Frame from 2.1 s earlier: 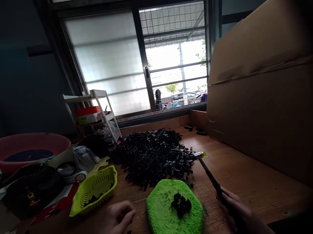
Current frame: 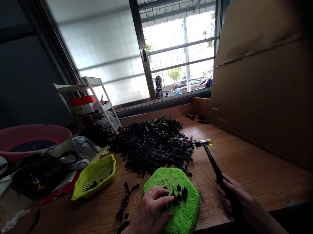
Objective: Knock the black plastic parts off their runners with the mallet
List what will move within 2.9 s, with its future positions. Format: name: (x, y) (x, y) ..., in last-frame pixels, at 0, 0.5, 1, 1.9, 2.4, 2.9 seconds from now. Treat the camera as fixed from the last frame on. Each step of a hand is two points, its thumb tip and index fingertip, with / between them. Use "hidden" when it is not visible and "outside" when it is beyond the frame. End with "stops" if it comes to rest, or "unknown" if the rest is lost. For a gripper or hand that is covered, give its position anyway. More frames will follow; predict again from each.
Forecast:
left hand: (172, 215)/(176, 199) (159, 194)/(162, 189) (157, 206)/(160, 208) (152, 205)/(153, 197) (120, 221)/(130, 192) (132, 201)/(130, 197)

